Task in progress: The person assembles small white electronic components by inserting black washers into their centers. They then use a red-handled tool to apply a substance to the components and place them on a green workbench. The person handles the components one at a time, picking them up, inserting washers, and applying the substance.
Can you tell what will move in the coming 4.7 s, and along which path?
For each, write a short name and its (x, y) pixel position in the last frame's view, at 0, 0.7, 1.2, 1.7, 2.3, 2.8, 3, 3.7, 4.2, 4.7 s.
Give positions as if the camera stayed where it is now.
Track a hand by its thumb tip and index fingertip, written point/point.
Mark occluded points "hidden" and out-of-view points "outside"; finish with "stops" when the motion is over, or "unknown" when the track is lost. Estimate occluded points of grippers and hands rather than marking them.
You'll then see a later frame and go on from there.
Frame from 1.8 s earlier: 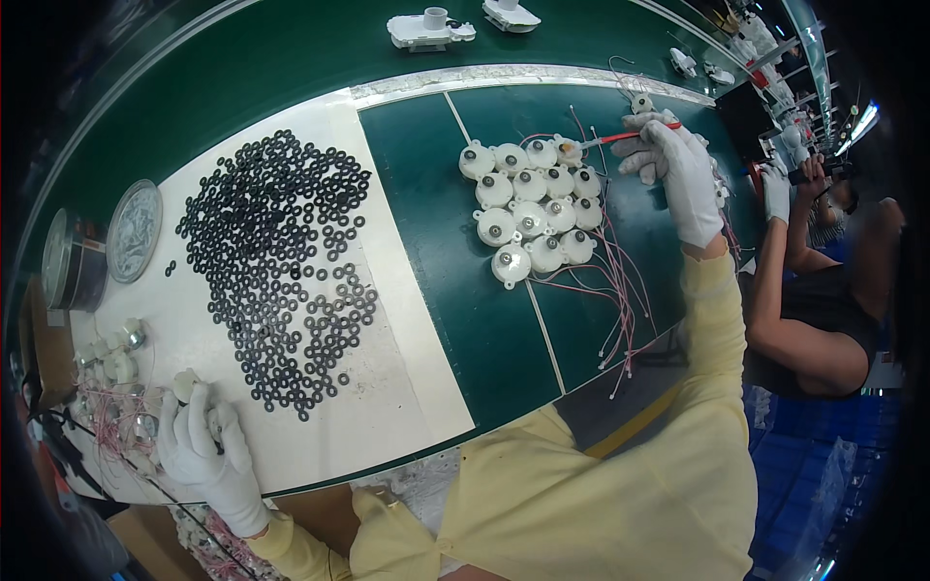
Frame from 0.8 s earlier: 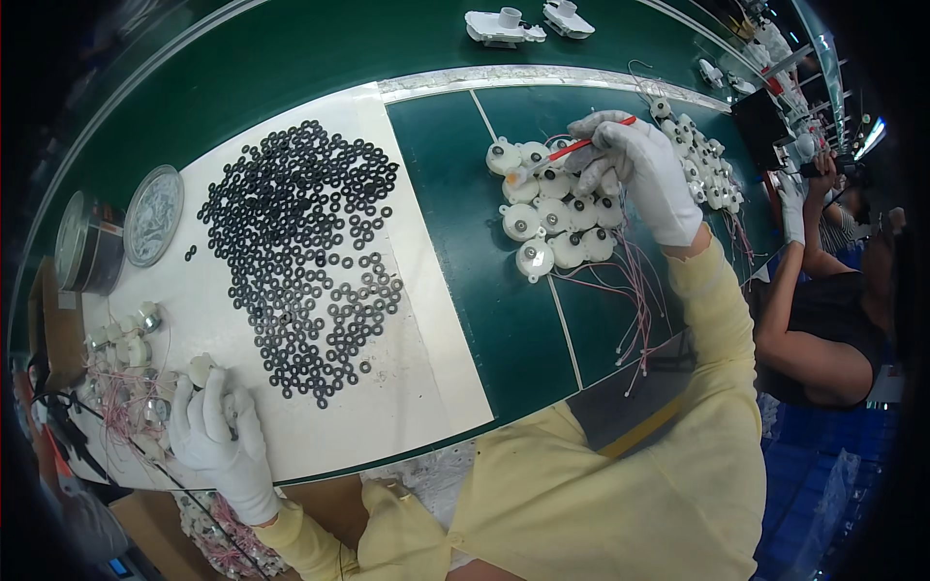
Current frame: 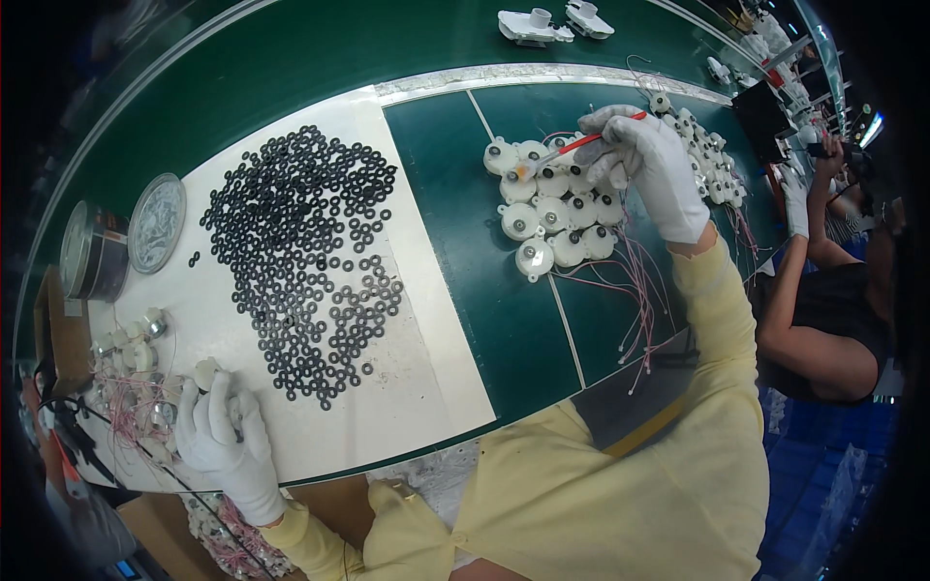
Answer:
red-handled brush: (578, 144) (595, 145) (602, 148) (597, 151) (633, 154) (627, 164) (625, 170) (640, 178) (645, 181) (651, 184)
right hand: (614, 120)/(578, 120) (634, 123)/(597, 126) (638, 130)/(602, 131) (633, 135)/(600, 135) (670, 144)/(640, 138) (665, 168)/(635, 160) (667, 180)/(636, 173) (682, 194)/(654, 181) (685, 197)/(660, 182) (693, 203)/(667, 189)

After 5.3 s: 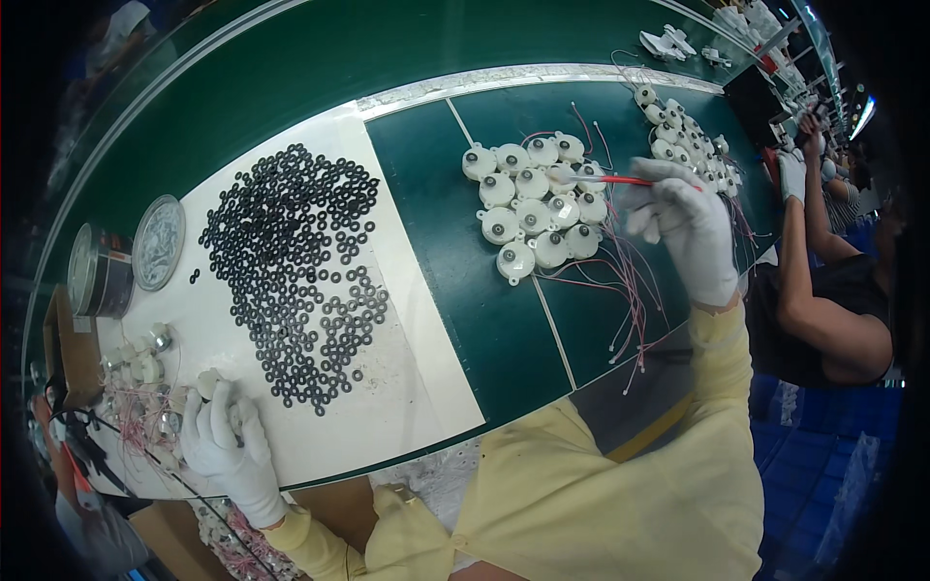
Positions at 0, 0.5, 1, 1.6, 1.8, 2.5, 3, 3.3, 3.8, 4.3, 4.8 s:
red-handled brush: (622, 180) (569, 198) (557, 191) (577, 203) (575, 203) (562, 199) (600, 191) (592, 201) (622, 194) stops
right hand: (664, 179)/(624, 166) (600, 153)/(567, 175) (590, 146)/(560, 166) (613, 179)/(585, 181) (611, 181)/(582, 180) (586, 174)/(561, 178) (637, 171)/(607, 172) (627, 180)/(599, 184) (664, 179)/(632, 177) (655, 178)/(624, 178) (656, 175)/(622, 176)

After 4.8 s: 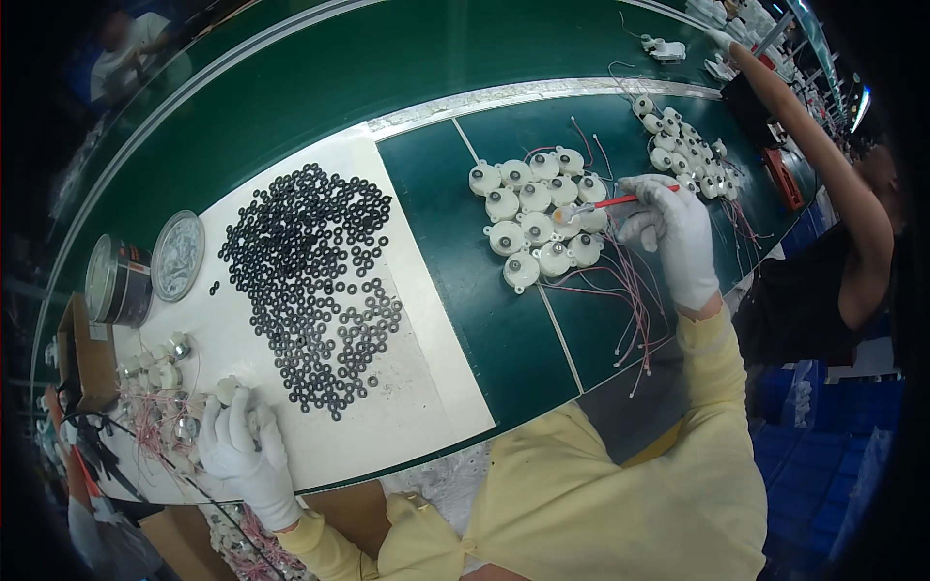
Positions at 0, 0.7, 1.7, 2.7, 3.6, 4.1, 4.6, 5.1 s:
red-handled brush: (616, 202) (639, 201) (642, 221) (659, 230) (623, 257) (609, 261) (623, 262) (627, 265)
right hand: (653, 183)/(622, 186) (675, 186)/(645, 184) (679, 207)/(650, 203) (695, 221)/(667, 216) (652, 280)/(635, 264) (643, 282)/(621, 266) (658, 285)/(634, 265) (660, 292)/(639, 273)

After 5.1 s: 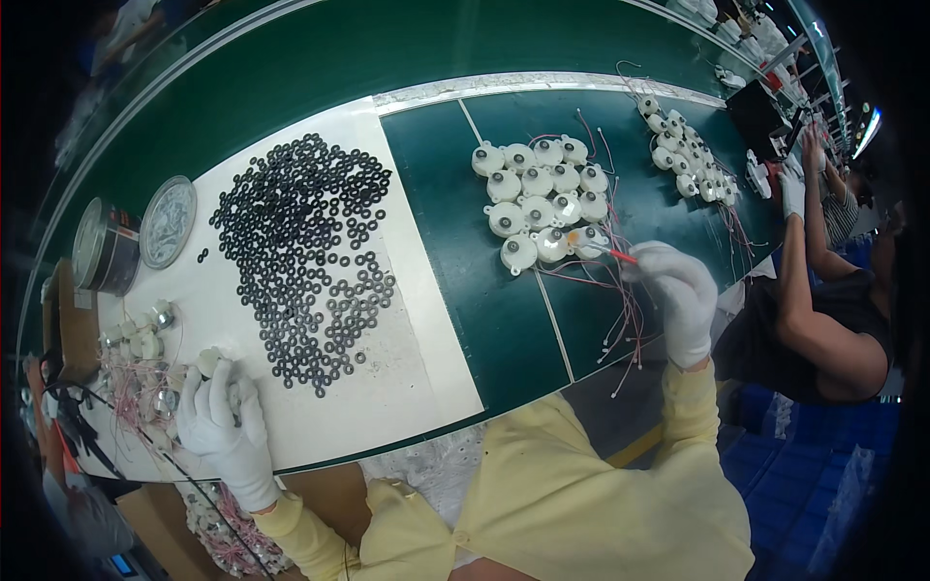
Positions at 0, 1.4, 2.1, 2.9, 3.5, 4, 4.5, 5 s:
red-handled brush: (625, 257) (567, 257) (183, 265) (169, 276) stops
bunch of white motors with black washers and pink wires: (539, 202) (539, 202) (539, 202) (539, 202) (539, 202) (541, 196) (638, 184) (679, 185)
left hand: (236, 386)/(222, 365) (240, 383)/(224, 363) (255, 379)/(233, 365) (234, 439)/(162, 420) (429, 227)/(417, 139) (454, 234)/(453, 133) (539, 223)/(544, 128) (599, 210)/(587, 125)
right hand: (656, 287)/(636, 266) (615, 277)/(589, 265) (259, 254)/(217, 274) (494, 402)/(454, 378) (453, 355)/(441, 309) (452, 336)/(457, 285) (578, 281)/(571, 258) (646, 280)/(639, 262)

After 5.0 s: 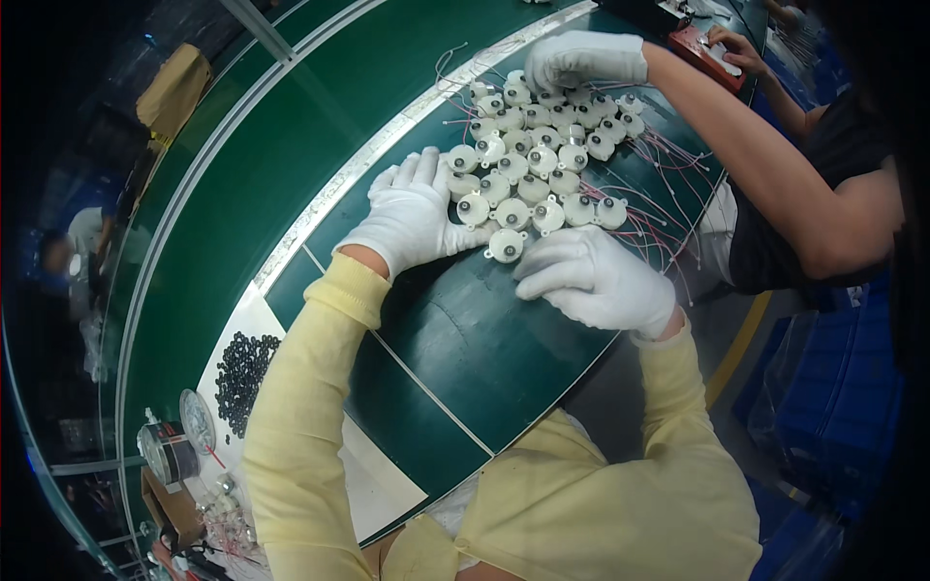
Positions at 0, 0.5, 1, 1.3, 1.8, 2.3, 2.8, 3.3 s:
red-handled brush: (218, 460) (218, 460) (218, 460) (218, 460) (218, 460) (180, 443) (145, 423) (132, 396)
bunch of white motors with black washers and pink wires: (523, 189) (486, 211) stops
left hand: (489, 243)/(438, 158) (409, 436)/(346, 367) (310, 501)/(268, 491) (264, 485)/(232, 475) (282, 520)/(246, 517) (278, 519)/(243, 521) (275, 536)/(243, 540) (161, 447)/(175, 448)
right hand: (556, 304)/(531, 296) (472, 408)/(450, 396) (474, 350)/(451, 335) (467, 328)/(448, 315) (265, 415)/(241, 413) (237, 439)/(236, 432) (142, 413)/(140, 410) (130, 385)/(129, 380)

